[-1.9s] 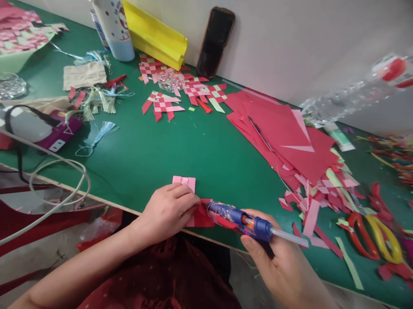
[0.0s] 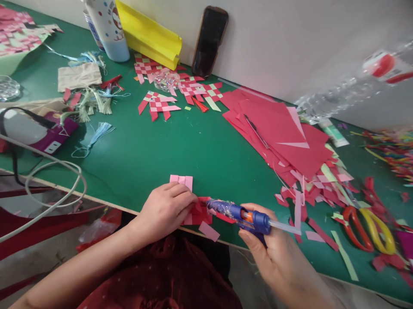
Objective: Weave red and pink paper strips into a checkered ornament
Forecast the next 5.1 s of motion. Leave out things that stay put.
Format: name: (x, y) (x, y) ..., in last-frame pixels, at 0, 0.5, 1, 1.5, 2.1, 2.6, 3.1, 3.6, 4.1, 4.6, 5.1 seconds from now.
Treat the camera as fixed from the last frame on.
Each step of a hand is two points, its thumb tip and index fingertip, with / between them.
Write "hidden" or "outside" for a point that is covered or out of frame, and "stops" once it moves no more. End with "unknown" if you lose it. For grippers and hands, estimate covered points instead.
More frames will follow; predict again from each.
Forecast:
blue hot glue gun: (244, 216) (248, 213) (310, 213) (292, 197) (293, 207) stops
red and pink woven paper piece: (189, 201) (189, 201) (192, 200) (194, 205) (187, 199) (188, 203) (185, 219) (214, 196) (227, 152) stops
left hand: (190, 201)/(195, 203) (195, 203)/(193, 206) (199, 210)/(203, 202) (205, 229)/(208, 196) (181, 229)/(187, 208) (179, 226)/(187, 209) (163, 225)/(186, 223) (207, 187)/(207, 198) (230, 140)/(223, 149) (230, 159)/(219, 142) (226, 153)/(217, 141)
right hand: (242, 225)/(240, 208) (249, 223)/(246, 207) (294, 219)/(313, 198) (288, 206)/(312, 186) (183, 227)/(190, 200) (210, 238)/(210, 222) (324, 233)/(320, 221) (377, 176)/(382, 162) (248, 145)/(234, 144) (238, 146)/(231, 144) (240, 143)/(229, 141)

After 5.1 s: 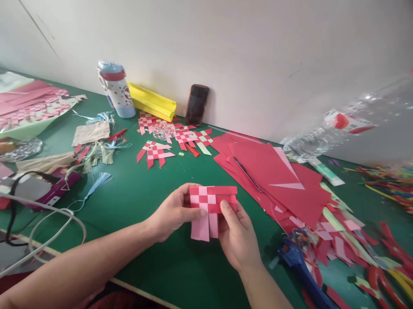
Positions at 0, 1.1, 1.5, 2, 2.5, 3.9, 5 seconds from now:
red and pink woven paper piece: (208, 208) (207, 217) (201, 227) (200, 231) (198, 231) (196, 235) (196, 235)
left hand: (209, 211)/(203, 193) (202, 198)/(199, 190) (207, 205)/(203, 209) (206, 208)/(202, 214) (208, 217)/(206, 187) (209, 218)/(214, 203) (182, 185)/(191, 174)
right hand: (222, 199)/(214, 193) (223, 200)/(216, 197) (214, 206)/(214, 210) (214, 206)/(215, 215) (214, 222)/(210, 216) (214, 221)/(209, 225) (329, 282)/(301, 283)

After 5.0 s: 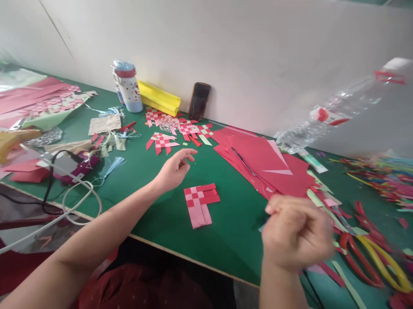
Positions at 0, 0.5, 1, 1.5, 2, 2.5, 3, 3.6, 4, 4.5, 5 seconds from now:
red and pink woven paper piece: (200, 203) (201, 207) (200, 233) (201, 232) (199, 232) (200, 231) (200, 231) (200, 232) (200, 233) (202, 228) (206, 226)
left hand: (189, 164)/(196, 155) (187, 221)/(194, 201) (189, 261)/(199, 226) (192, 272)/(203, 232) (191, 274)/(203, 231) (192, 272)/(203, 230) (188, 262)/(197, 233) (185, 252)/(193, 237) (186, 251)/(194, 238) (194, 256)/(198, 247) (207, 250)/(200, 245)

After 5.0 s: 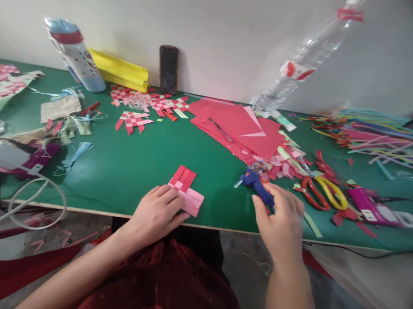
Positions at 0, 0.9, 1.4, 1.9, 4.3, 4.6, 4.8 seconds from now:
blue hot glue gun: (257, 186) (302, 193) (229, 229) (225, 224) hidden (257, 187) (257, 187)
red paper scrap: hidden hidden (225, 250) (222, 242) (183, 242) stops
left hand: (188, 210)/(182, 208) (186, 203)/(183, 207) (184, 203)/(182, 208) (184, 203)/(181, 209) (190, 243)/(194, 209) stops
right hand: (256, 195)/(263, 185) (281, 199)/(296, 184) (228, 243)/(220, 220) (223, 235)/(215, 214) unknown

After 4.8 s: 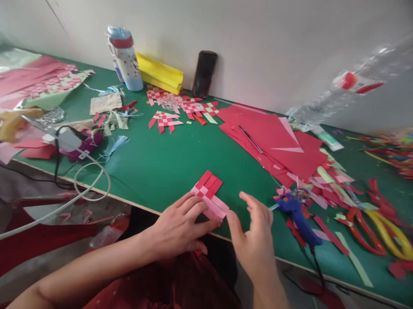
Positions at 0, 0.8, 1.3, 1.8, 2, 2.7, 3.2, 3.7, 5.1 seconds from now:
blue hot glue gun: (297, 216) (297, 216) (297, 216) (297, 216) (297, 216) (297, 216) (296, 211) hidden (260, 224)
left hand: (209, 253)/(220, 220) (210, 252)/(219, 220) (206, 250)/(219, 221) (209, 243)/(217, 216) (212, 213)/(217, 209) (218, 199)/(218, 203) stops
right hand: (231, 210)/(240, 192) (226, 209)/(230, 188) (233, 203)/(231, 185) (230, 213)/(229, 204) (230, 212)/(228, 205) (251, 218)/(250, 212) (297, 218)/(302, 203) unknown

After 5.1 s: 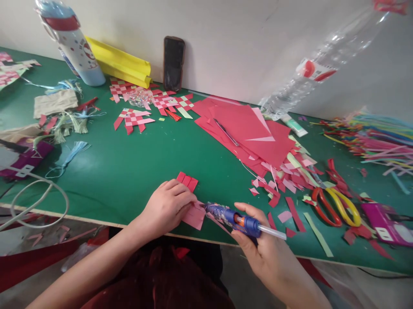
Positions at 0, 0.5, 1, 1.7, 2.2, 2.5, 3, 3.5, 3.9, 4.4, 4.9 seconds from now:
blue hot glue gun: (235, 220) (236, 221) (235, 220) (309, 205) (285, 200) stops
long pink paper strip: (219, 224) (219, 226) (219, 226) (224, 229) (224, 229) (224, 229) (227, 229) (229, 229) (230, 241) hidden hidden
left hand: (192, 201)/(196, 202) (191, 201)/(195, 202) (192, 200)/(195, 203) (194, 204)/(197, 208) (197, 217)/(195, 209) (197, 218)/(200, 207) (196, 216)/(196, 206) (190, 211)/(195, 206) (170, 222)/(176, 201) (175, 236)/(180, 208) (175, 243)/(183, 209)
right hand: (237, 228)/(234, 204) (237, 229)/(234, 205) (237, 228)/(234, 206) (290, 209)/(312, 188) (283, 203)/(297, 183) (225, 221)/(218, 206) (203, 217)/(198, 203) (237, 229)/(230, 218) (239, 247)/(232, 241) (272, 202)/(275, 186) (197, 223)/(197, 200)

